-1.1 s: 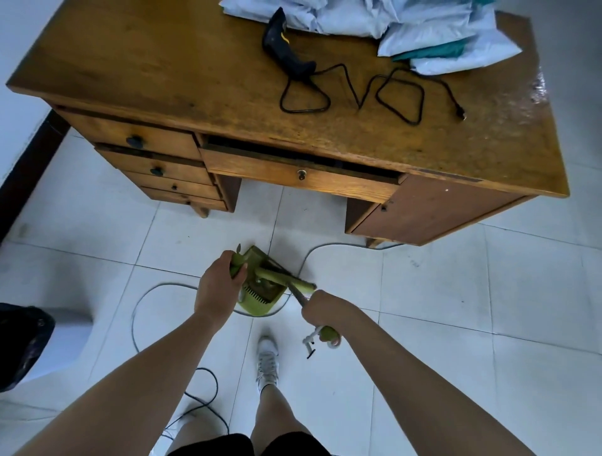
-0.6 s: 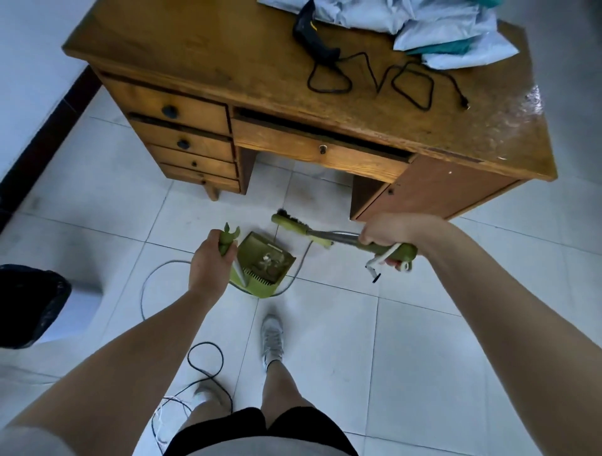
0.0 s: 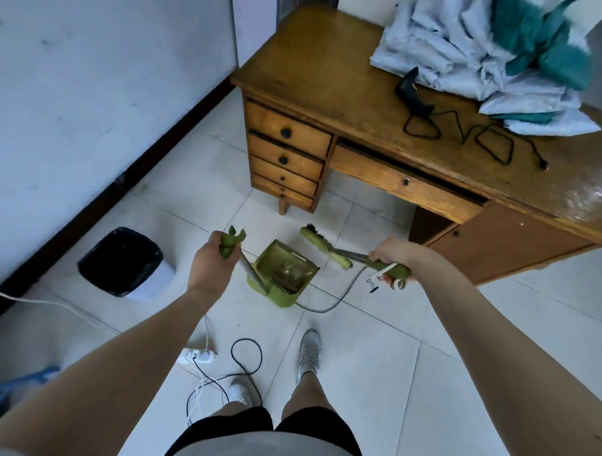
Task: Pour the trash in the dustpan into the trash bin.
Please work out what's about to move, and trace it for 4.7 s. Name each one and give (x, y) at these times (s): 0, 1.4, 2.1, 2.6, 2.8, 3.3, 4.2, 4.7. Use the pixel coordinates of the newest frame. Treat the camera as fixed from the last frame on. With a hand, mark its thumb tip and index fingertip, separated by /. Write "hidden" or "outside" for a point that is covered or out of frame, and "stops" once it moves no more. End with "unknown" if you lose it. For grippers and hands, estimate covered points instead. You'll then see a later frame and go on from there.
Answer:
green long-handled dustpan: (277, 274) (20, 232) outside outside outside outside (9, 245) (27, 257)
green broom with white hanging loop: (350, 255) (102, 167) (69, 159) (81, 172) (82, 176) (83, 174) (99, 175) (102, 178)
scraps of trash: (292, 274) (48, 217) outside (21, 232) (22, 236) (5, 243) hidden hidden
left hand: (238, 245)/(230, 248) outside (7, 274)/(6, 253) (34, 293)/(59, 264) (31, 298)/(50, 274) (52, 319)/(67, 301) (67, 324)/(77, 309) (83, 331)/(95, 307)
right hand: (375, 259)/(377, 270) (140, 143)/(140, 150) (109, 145)/(103, 153) (116, 156)/(111, 165) (117, 159)/(113, 170) (125, 159)/(120, 168) (138, 160)/(133, 172) (138, 162)/(136, 174)

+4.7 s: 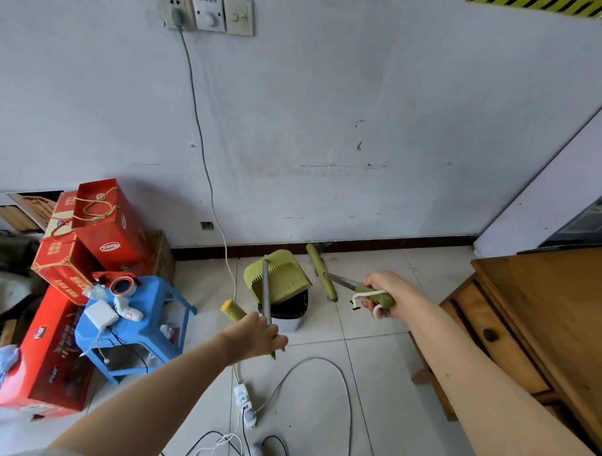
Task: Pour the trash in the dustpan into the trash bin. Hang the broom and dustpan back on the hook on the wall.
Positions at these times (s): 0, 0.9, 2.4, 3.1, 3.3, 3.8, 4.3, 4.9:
green long-handled dustpan: (271, 281) (263, 254) (340, 217) (372, 175) (383, 170) (386, 176) (407, 132) (389, 87)
green broom with white hanging loop: (342, 281) (305, 226) (368, 152) (392, 117) (393, 117) (420, 122) (421, 108) (400, 67)
left hand: (247, 345)/(264, 339) (256, 222)/(260, 212) (381, 92)/(344, 102) (417, 52)/(378, 60) (411, 57)/(386, 68) outside outside outside
right hand: (369, 289)/(362, 297) (316, 200)/(317, 201) outside/(369, 45) (358, 126)/(354, 119) (359, 124)/(363, 121) (378, 162)/(374, 160) (408, 98)/(398, 94) outside

